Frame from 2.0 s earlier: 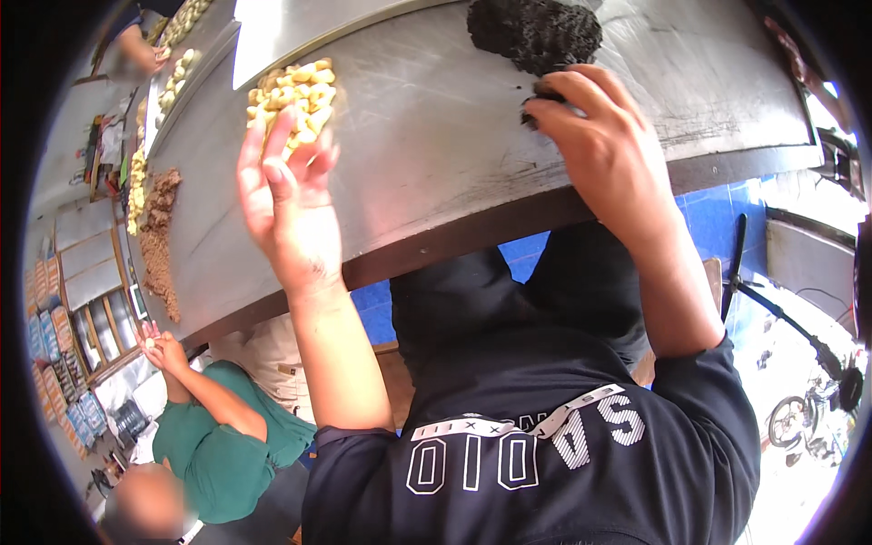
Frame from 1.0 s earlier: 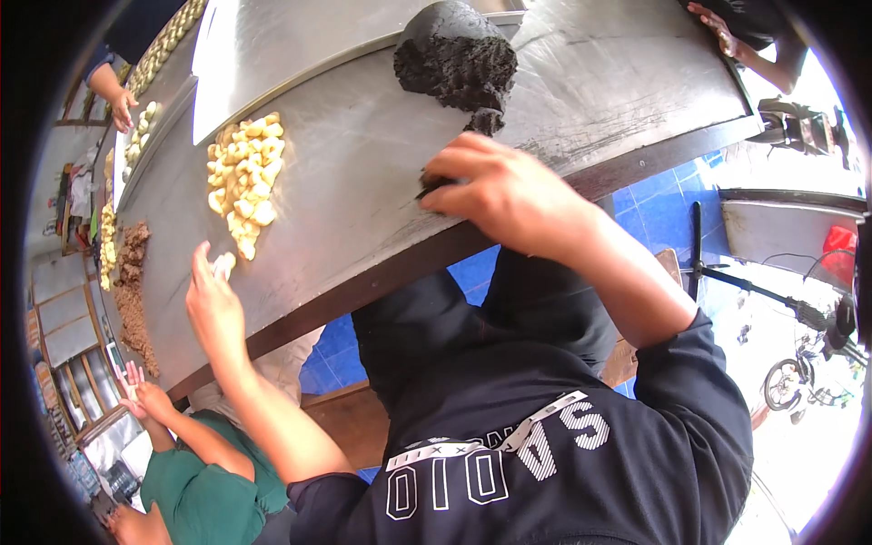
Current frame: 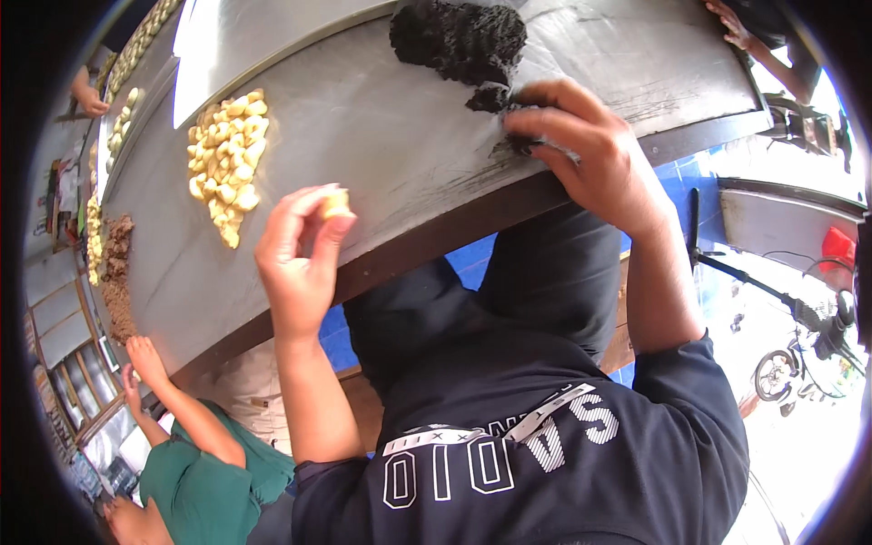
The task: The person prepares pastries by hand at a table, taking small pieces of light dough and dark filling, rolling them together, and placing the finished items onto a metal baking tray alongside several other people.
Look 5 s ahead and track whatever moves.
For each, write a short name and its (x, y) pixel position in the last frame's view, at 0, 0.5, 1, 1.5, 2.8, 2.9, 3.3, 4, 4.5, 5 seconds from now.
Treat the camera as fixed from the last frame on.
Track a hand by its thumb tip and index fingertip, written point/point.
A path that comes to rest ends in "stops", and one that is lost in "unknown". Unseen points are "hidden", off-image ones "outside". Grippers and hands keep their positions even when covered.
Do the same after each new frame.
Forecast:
light dough piece: (335, 204) (341, 201) (348, 198) (354, 195) (375, 223) (385, 217) (386, 233) (326, 193) (369, 201) (386, 218)
dark filling portion: (519, 139) (485, 132) (501, 122) (517, 126) (382, 224) (387, 220) (389, 235) (334, 193) (370, 199) (386, 215)
left hand: (352, 217)/(329, 185) (367, 215)/(361, 179) (435, 80)/(402, 95) (323, 143)/(319, 141) (443, 256)/(401, 190) (445, 241)/(400, 184) (443, 245)/(407, 208) (312, 164)/(343, 179) (427, 217)/(382, 191) (418, 215)/(394, 198)
right hand: (542, 145)/(527, 115) (505, 136)/(494, 114) (517, 133)/(505, 110) (515, 139)/(510, 110) (415, 219)/(391, 180) (415, 220)/(381, 178) (418, 216)/(386, 176) (454, 199)/(444, 195) (486, 130)/(470, 112) (421, 215)/(413, 182)

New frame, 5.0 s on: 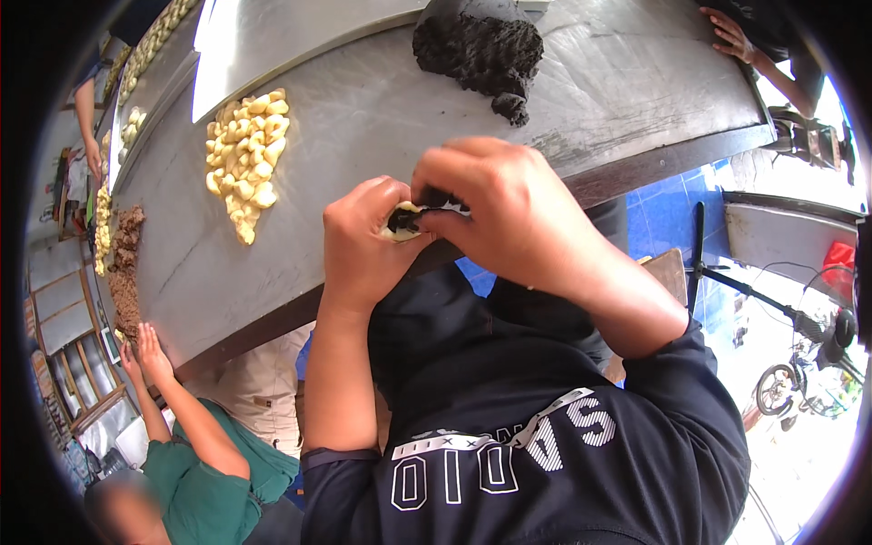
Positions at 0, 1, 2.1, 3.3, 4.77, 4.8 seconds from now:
light dough piece: (403, 222) hidden (393, 204) (378, 219) hidden hidden
dark filling portion: hidden (540, 56) (455, 121) (471, 103) (514, 137) (514, 136)
left hand: (433, 221)/(411, 204) (354, 188)/(367, 226) (384, 197)/(375, 140) (371, 201)/(360, 203) (252, 229)/(239, 240) (249, 225)/(236, 237)
right hand: (438, 220)/(432, 188) (537, 58)/(524, 40) (477, 120)/(465, 111) (496, 134)/(472, 121) (518, 150)/(513, 120) (522, 146)/(516, 117)

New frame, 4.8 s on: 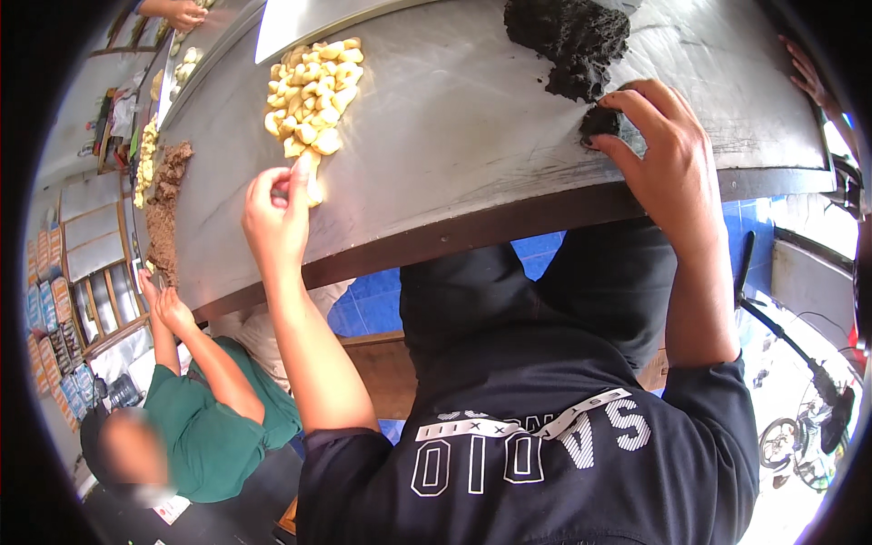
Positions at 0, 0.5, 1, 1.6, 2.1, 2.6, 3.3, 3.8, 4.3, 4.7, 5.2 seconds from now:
light dough piece: (308, 174) (233, 174) (378, 143) (420, 174) hidden hidden (423, 136) hidden hidden hidden hidden
small light dough piece: hidden (261, 170) (442, 143) (390, 81) stops
dark filling portion: (599, 124) (584, 111) (589, 114) (594, 116) (580, 101) (610, 86) (614, 75) (594, 86) (606, 120) (619, 92) (605, 121)
left hand: (305, 169)/(290, 179) (244, 165)/(227, 150) (372, 142)/(365, 117) (425, 182)/(418, 154) (444, 190)/(426, 176) (458, 169)/(437, 168) (452, 144)/(444, 131) (482, 171)/(469, 165) (468, 173)/(456, 160) (466, 163)/(462, 150) (502, 77)/(473, 84)
right hand: (605, 136)/(605, 105) (585, 132)/(582, 104) (470, 177)/(478, 141) (590, 137)/(583, 109) (586, 124)/(572, 97) (617, 76)/(612, 49) (625, 77)/(615, 50) (603, 110)/(590, 82) (617, 138)/(600, 98) (618, 114)/(608, 91) (602, 150)/(599, 137)

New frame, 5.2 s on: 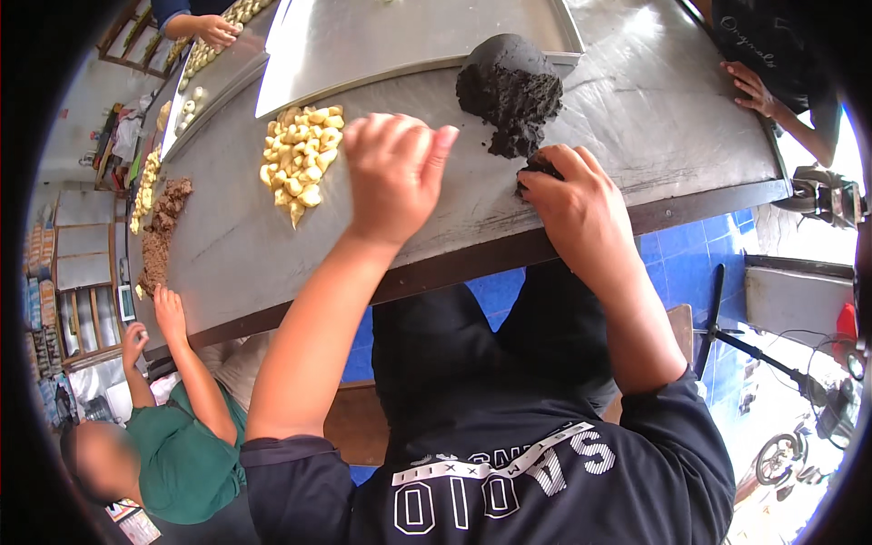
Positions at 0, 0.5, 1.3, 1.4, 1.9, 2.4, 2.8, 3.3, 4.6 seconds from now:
light dough piece: hidden (397, 232) (370, 199) (371, 206) (395, 190) (397, 247) (403, 245) (390, 222) (432, 214)
dark filling portion: (537, 173) (506, 160) (475, 187) (478, 194) (410, 195) (401, 249) (404, 247) hidden (438, 212)
left hand: (447, 144)/(426, 151) (415, 131)/(416, 148) (340, 198)/(335, 179) (345, 201)/(342, 181) (398, 217)/(397, 189) (455, 284)/(406, 239) (455, 272)/(419, 244) (391, 204)/(415, 216) (477, 255)/(442, 212)
right hand: (536, 199)/(532, 188) (510, 180)/(518, 172) (492, 199)/(470, 182) (495, 210)/(473, 188) (418, 230)/(410, 208) (422, 255)/(401, 223) (460, 208)/(439, 177) (498, 181)/(494, 164) (494, 175)/(480, 165)

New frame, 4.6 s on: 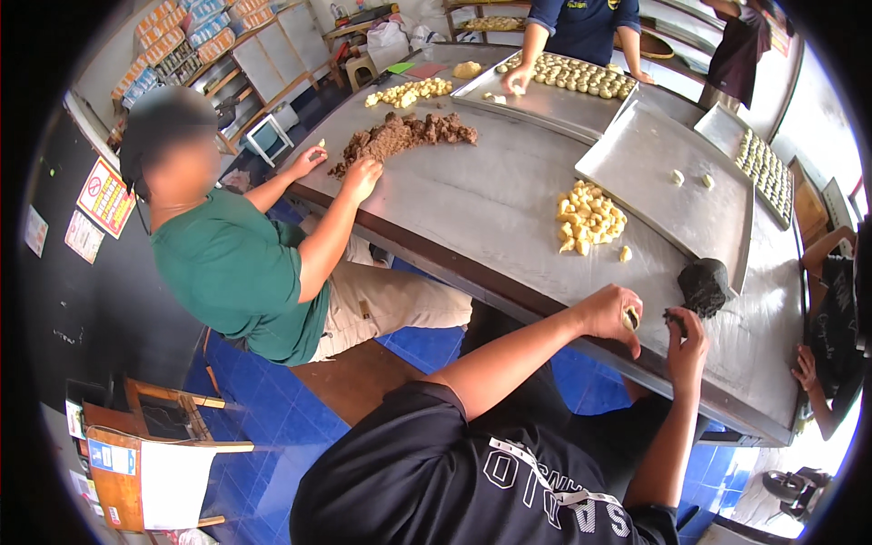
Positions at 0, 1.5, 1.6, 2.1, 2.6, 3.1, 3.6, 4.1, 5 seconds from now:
light dough piece: (631, 317) (636, 296) (627, 298) (621, 308) (618, 307) (615, 306) (614, 305) (607, 310) (587, 243)
small light dough piece: (624, 253) (624, 253) (624, 253) (624, 253) (624, 253) (624, 253) (624, 253) (624, 253) (611, 282)
dark filling portion: hidden (680, 301) (666, 311) (660, 307) (672, 316) (678, 304) (664, 318) (671, 325) (675, 327)
left hand: (633, 356)/(632, 321) (623, 314)/(629, 304) (617, 311)/(631, 292) (607, 318)/(629, 287) (609, 316)/(626, 287) (609, 303)/(609, 295) (610, 303)/(607, 292) (623, 285)/(613, 281) (582, 241)/(585, 241)
right hand: (672, 324)/(671, 314) (672, 317)/(675, 313) (665, 324)/(664, 320) (658, 322)/(659, 302) (672, 332)/(672, 312) (676, 325)/(672, 310) (664, 333)/(661, 320) (668, 331)/(669, 317) (619, 303)/(617, 297)

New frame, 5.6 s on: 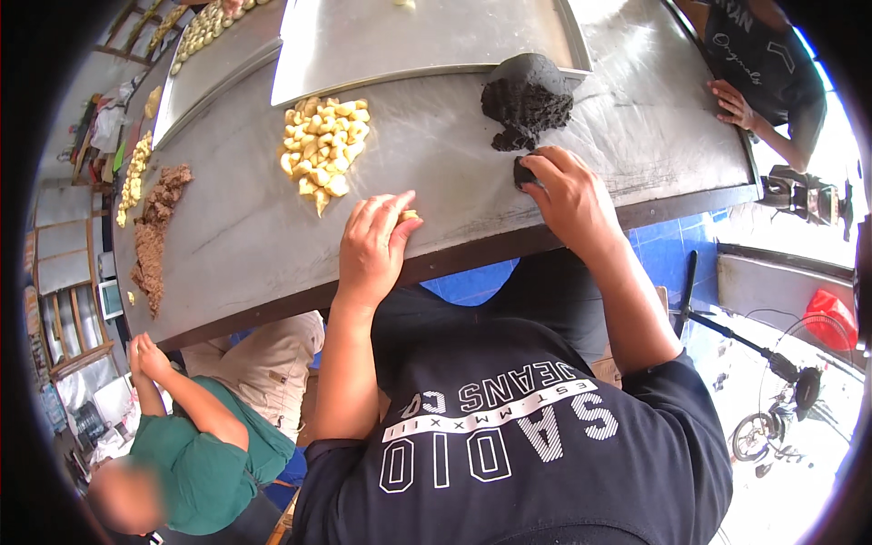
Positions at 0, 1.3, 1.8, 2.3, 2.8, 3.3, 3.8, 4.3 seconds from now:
dark filling portion: (526, 172) (536, 158) (531, 149) (550, 155) (537, 173) (540, 180) (451, 196) (422, 222)
left hand: (417, 224)/(411, 205) (434, 219)/(427, 203) (438, 204)/(427, 195) (446, 226)/(436, 202) (470, 144)/(452, 158) (392, 205)/(381, 194) (396, 197)/(387, 176) (433, 221)/(416, 207)
right hand: (533, 183)/(529, 164) (541, 180)/(533, 159) (543, 168)/(536, 145) (551, 177)/(550, 149) (534, 178)/(537, 165) (536, 192)/(532, 172) (461, 215)/(456, 199) (440, 234)/(430, 217)

